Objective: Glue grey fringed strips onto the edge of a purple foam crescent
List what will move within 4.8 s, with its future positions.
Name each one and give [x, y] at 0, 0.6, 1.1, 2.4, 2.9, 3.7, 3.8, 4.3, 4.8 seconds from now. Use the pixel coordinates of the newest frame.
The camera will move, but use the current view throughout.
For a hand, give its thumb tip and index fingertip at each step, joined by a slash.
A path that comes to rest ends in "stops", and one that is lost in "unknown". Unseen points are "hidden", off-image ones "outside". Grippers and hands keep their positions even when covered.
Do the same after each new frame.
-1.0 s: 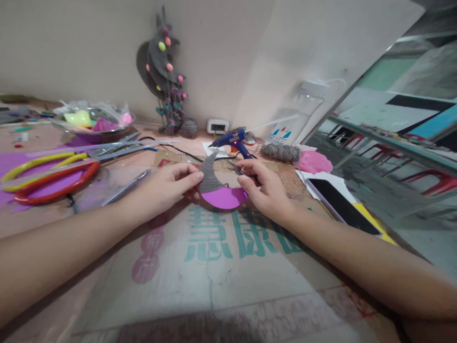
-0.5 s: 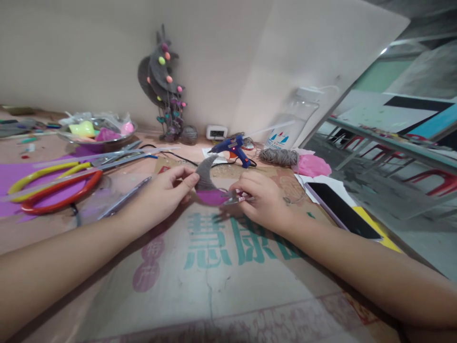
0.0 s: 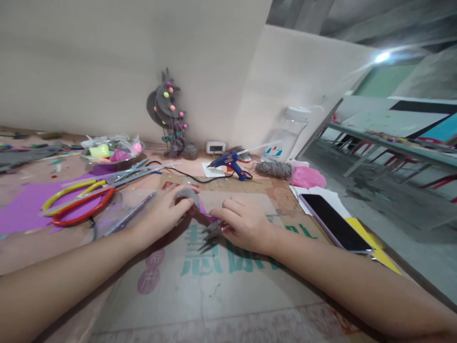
purple foam crescent partly wrapped in grey yarn: [199, 207] [205, 203] [210, 199] [203, 204] stops
blue hot glue gun: [228, 163] [228, 163] [227, 161] [238, 209] [237, 208] [233, 212] [233, 212] [233, 211] [236, 208]
small pink thread snips: [213, 229] [231, 198] [226, 200] stops
left hand: [194, 201]/[200, 198] [197, 192]/[191, 199] stops
right hand: [217, 224]/[212, 217] [233, 191]/[231, 186] [229, 173]/[234, 167] [227, 215]/[232, 218] [226, 214]/[235, 214] [221, 222]/[228, 214] [221, 223]/[227, 215] [222, 221]/[232, 217] [223, 216]/[230, 212]

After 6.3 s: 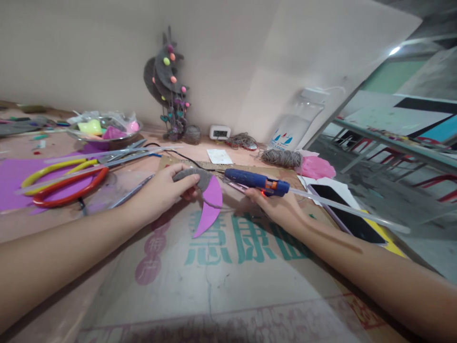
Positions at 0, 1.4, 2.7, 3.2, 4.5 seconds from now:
purple foam crescent partly wrapped in grey yarn: [211, 191] [211, 190] [213, 191] [213, 190] [214, 201]
blue hot glue gun: [256, 181] [251, 188] [249, 142] [238, 146] [238, 147]
left hand: [204, 176]/[196, 183] [202, 175]/[196, 183] [205, 175]/[199, 184] [204, 174]/[199, 182] [204, 185]/[199, 193]
right hand: [244, 187]/[249, 193] [240, 195]/[247, 197] [245, 148]/[246, 152] [238, 159]/[245, 154] [239, 185]/[238, 188]

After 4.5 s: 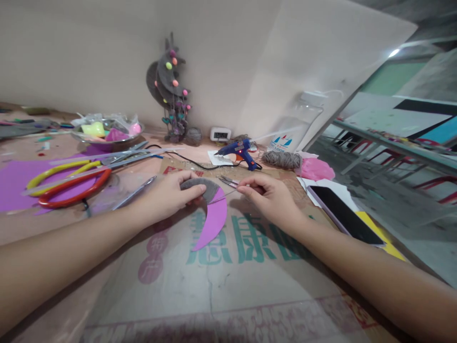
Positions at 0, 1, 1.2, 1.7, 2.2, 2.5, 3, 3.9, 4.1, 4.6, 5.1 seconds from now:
purple foam crescent partly wrapped in grey yarn: [215, 202] [216, 214] [216, 217] [217, 208] [216, 201] [217, 204] [215, 209] [215, 207] [216, 209] [216, 210] [216, 206]
left hand: [205, 187]/[200, 195] [209, 201]/[207, 205] [210, 202]/[206, 207] [209, 192]/[201, 203] [213, 190]/[199, 206] [215, 193]/[201, 210] [213, 192]/[203, 206] [212, 192]/[201, 207] [213, 194]/[207, 204] [214, 195]/[208, 203] [212, 193]/[201, 208]
right hand: [239, 187]/[238, 189] [232, 192]/[232, 195] [230, 192]/[229, 194] [241, 182]/[237, 183] [222, 199]/[228, 211] [219, 202]/[221, 205] [218, 204]/[221, 210] [228, 196]/[229, 198] [227, 196]/[229, 199] [228, 193]/[231, 197] [235, 184]/[224, 185]

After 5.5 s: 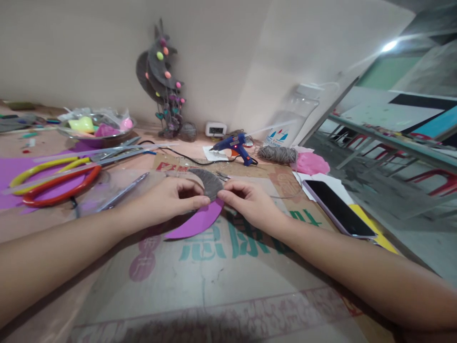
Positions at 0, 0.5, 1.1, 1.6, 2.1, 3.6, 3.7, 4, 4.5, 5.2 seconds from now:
purple foam crescent partly wrapped in grey yarn: [213, 200] [213, 201] [213, 199] [211, 196] [209, 199] [211, 201] [211, 201] [212, 201] [211, 210] [209, 212]
small pink thread snips: [224, 177] [224, 177] [224, 177] [224, 177] [224, 177] [231, 196] [231, 196] [230, 196] [212, 200] [208, 204]
left hand: [210, 199]/[202, 207] [209, 193]/[200, 205] [208, 193]/[197, 204] [207, 190]/[197, 201] [205, 192]/[195, 203] [203, 183]/[194, 199] [202, 183]/[193, 200] [201, 183]/[191, 198] [203, 189]/[195, 201] [200, 192]/[192, 203]
right hand: [218, 192]/[222, 203] [217, 191]/[222, 203] [222, 187]/[220, 187] [223, 188]/[224, 188] [235, 169]/[228, 175] [216, 200]/[225, 210] [216, 199]/[226, 210] [219, 200]/[225, 208] [225, 203]/[219, 193] [227, 210]/[219, 200]

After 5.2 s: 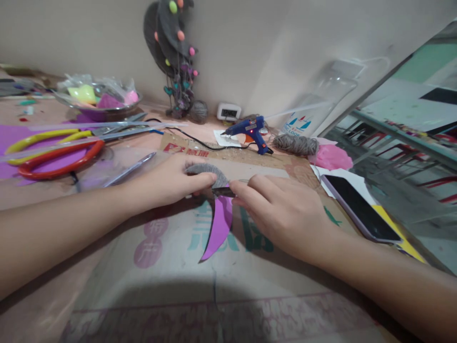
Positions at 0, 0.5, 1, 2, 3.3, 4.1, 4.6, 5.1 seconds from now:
purple foam crescent partly wrapped in grey yarn: [223, 200] [224, 199] [224, 200] [224, 201] [229, 197] [227, 188] stops
small pink thread snips: [225, 191] [225, 191] [233, 190] [228, 194] [238, 188] [256, 191] [257, 186] [255, 190]
left hand: [213, 178]/[204, 189] [213, 178]/[211, 189] [214, 176]/[205, 188] [216, 177]/[207, 190] [219, 175]/[204, 188] [225, 184]/[215, 188] [216, 180]/[208, 193] [219, 181]/[211, 191]
right hand: [244, 200]/[234, 188] [245, 200]/[234, 188] [246, 195]/[240, 184] [233, 201]/[234, 190] [240, 196]/[242, 185] [232, 189]/[233, 200] [232, 187]/[237, 200] [230, 189]/[232, 200]

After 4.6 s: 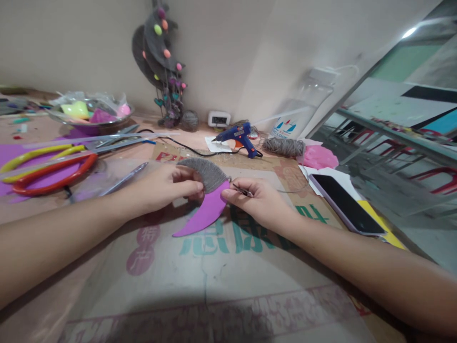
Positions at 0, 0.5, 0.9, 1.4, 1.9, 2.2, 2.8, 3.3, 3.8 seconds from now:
purple foam crescent partly wrapped in grey yarn: [216, 190] [215, 192] [215, 191] [215, 200] [215, 202] stops
small pink thread snips: [242, 190] [241, 193] [240, 191] [223, 190] [224, 194] [224, 195] [222, 195] [224, 192] [221, 196]
right hand: [219, 191]/[225, 203] [218, 194]/[222, 203] [218, 193]/[223, 202] [235, 192]/[225, 182] [231, 196]/[228, 190] [229, 197]/[227, 192] [228, 197]/[227, 193] [232, 196]/[228, 191] [228, 199]/[225, 192]

